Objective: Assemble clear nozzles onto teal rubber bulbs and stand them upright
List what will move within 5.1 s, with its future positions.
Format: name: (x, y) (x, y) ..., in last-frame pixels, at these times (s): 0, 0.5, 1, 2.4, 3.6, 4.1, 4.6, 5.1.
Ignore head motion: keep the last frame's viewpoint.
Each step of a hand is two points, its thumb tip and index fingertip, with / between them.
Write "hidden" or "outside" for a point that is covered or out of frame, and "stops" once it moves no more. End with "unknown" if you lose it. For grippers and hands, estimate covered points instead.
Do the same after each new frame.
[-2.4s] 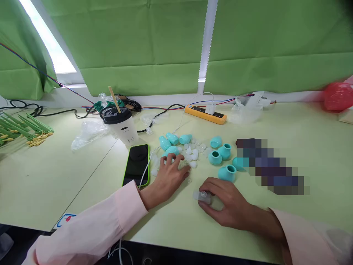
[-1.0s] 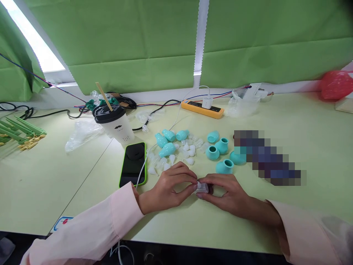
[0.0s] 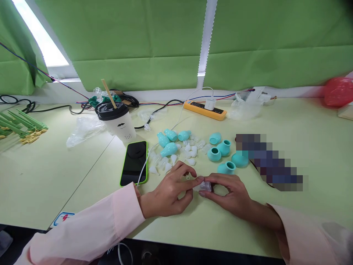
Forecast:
teal rubber bulb: (226, 169) (226, 169) (226, 169) (210, 174) (214, 185) (217, 186) (222, 191) (218, 189)
clear plastic nozzle tube: (205, 186) (203, 184) (193, 182) (189, 174) (196, 179) (196, 181) (200, 187) (199, 187)
left hand: (191, 189)/(207, 184) (202, 195)/(208, 174) (198, 187)/(196, 178) (192, 179)/(197, 170) (194, 183)/(200, 176) (196, 186)/(202, 177) (200, 193)/(206, 182) (198, 195)/(205, 182)
right hand: (202, 192)/(203, 185) (202, 188)/(204, 181) (215, 176)/(220, 167) (211, 178)/(202, 170) (210, 189)/(205, 182) (211, 189)/(205, 180) (211, 194)/(207, 184) (208, 194)/(205, 177)

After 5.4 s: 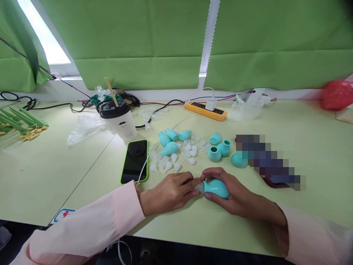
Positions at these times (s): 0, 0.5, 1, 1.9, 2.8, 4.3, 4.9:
teal rubber bulb: (217, 188) (220, 188) (217, 188) (211, 185) (222, 181) (221, 191) (220, 189)
clear plastic nozzle tube: (200, 188) (202, 191) (201, 190) (201, 178) (208, 175) (203, 183) (203, 184)
left hand: (199, 194)/(204, 183) (201, 197)/(203, 185) (201, 196)/(205, 182) (191, 178)/(194, 162) (179, 167)/(183, 167) (195, 184)/(198, 182) (194, 185)/(197, 185)
right hand: (207, 195)/(203, 175) (211, 198)/(204, 172) (208, 197)/(201, 171) (208, 189)/(204, 178) (216, 183)/(210, 174) (208, 191)/(205, 180) (206, 190)/(204, 180)

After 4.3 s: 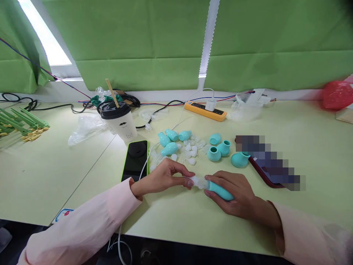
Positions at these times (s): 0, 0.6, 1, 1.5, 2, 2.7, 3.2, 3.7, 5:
teal rubber bulb: (221, 191) (219, 189) (219, 187) (215, 188) (224, 197) (201, 127) stops
clear plastic nozzle tube: (203, 183) (203, 184) (202, 183) (205, 183) (217, 190) (204, 119) stops
translucent white nozzle tip: (195, 180) (194, 182) (194, 180) (198, 179) (214, 184) (206, 113) stops
left hand: (195, 184)/(198, 182) (194, 185)/(196, 185) (194, 185)/(196, 182) (197, 184)/(200, 177) (199, 193)/(205, 172) (186, 182)/(192, 182) (186, 179)/(192, 177) (186, 178)/(187, 180) (192, 177)/(192, 174)
right hand: (207, 191)/(205, 180) (205, 190)/(203, 181) (205, 189)/(203, 179) (205, 190)/(202, 179) (220, 197)/(220, 167) (203, 119)/(205, 105) (205, 122)/(208, 104) (190, 163)/(183, 162) (203, 173)/(195, 161)

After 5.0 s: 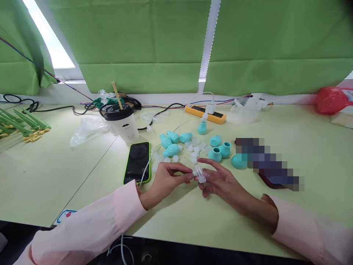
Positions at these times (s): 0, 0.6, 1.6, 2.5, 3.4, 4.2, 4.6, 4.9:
left hand: (195, 176)/(195, 174) (193, 172)/(192, 169) (194, 174)/(191, 169) (194, 177)/(195, 173) (191, 174)/(203, 167) (191, 177)/(202, 164) (198, 176)/(205, 166) (199, 179)/(203, 170)
right hand: (205, 172)/(198, 161) (205, 170)/(197, 164) (203, 177)/(196, 167) (203, 175)/(193, 167) (205, 168)/(198, 168) stops

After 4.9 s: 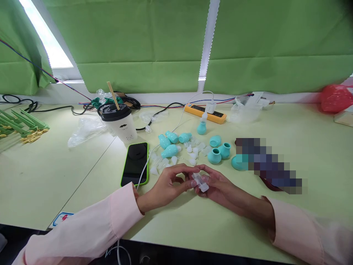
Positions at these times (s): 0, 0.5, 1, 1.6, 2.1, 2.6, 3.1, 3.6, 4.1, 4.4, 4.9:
teal rubber bulb: (214, 156) (214, 156) (214, 156) (207, 178) (218, 181) (219, 187) (216, 184) (215, 185) (208, 186) (183, 183) (175, 188)
clear plastic nozzle tube: (200, 183) (201, 184) (189, 170) (190, 168) (195, 177) (197, 184) (196, 182) (196, 186) (190, 176) (179, 161) (182, 166)
left hand: (197, 183)/(201, 173) (199, 183)/(200, 177) (191, 173)/(189, 165) (190, 171)/(191, 161) (194, 180)/(195, 172) (196, 185)/(199, 181) (196, 190)/(199, 177) (198, 194)/(204, 184) (194, 182)/(196, 169) (182, 161)/(186, 159) (187, 168)/(186, 166)
right hand: (203, 176)/(195, 170) (203, 177)/(196, 172) (216, 161)/(220, 145) (209, 184)/(210, 178) (207, 184)/(205, 174) (208, 192)/(206, 180) (205, 194)/(204, 178) (206, 198)/(204, 185) (208, 191)/(204, 180) (202, 174)/(192, 161) (198, 168)/(195, 165)

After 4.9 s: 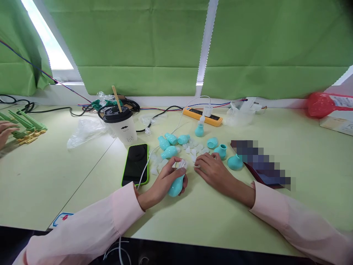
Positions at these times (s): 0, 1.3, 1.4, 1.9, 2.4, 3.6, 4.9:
teal rubber bulb: (176, 185) (181, 188) (182, 190) (182, 192) (181, 191) (243, 128) (217, 132)
clear plastic nozzle tube: (182, 166) (193, 184) (193, 186) (192, 187) (193, 187) (254, 112) (222, 123)
translucent white nozzle tip: hidden (204, 182) (204, 184) (202, 185) (202, 185) (262, 105) (224, 119)
left hand: (187, 167)/(185, 165) (198, 191)/(199, 180) (198, 192)/(200, 181) (196, 194)/(199, 180) (199, 195)/(199, 177) (191, 193)/(204, 180) (193, 196)/(198, 194)
right hand: (197, 168)/(193, 166) (206, 190)/(201, 181) (206, 192)/(201, 185) (203, 192)/(200, 193) (206, 189)/(206, 195) (263, 99)/(260, 102) unknown

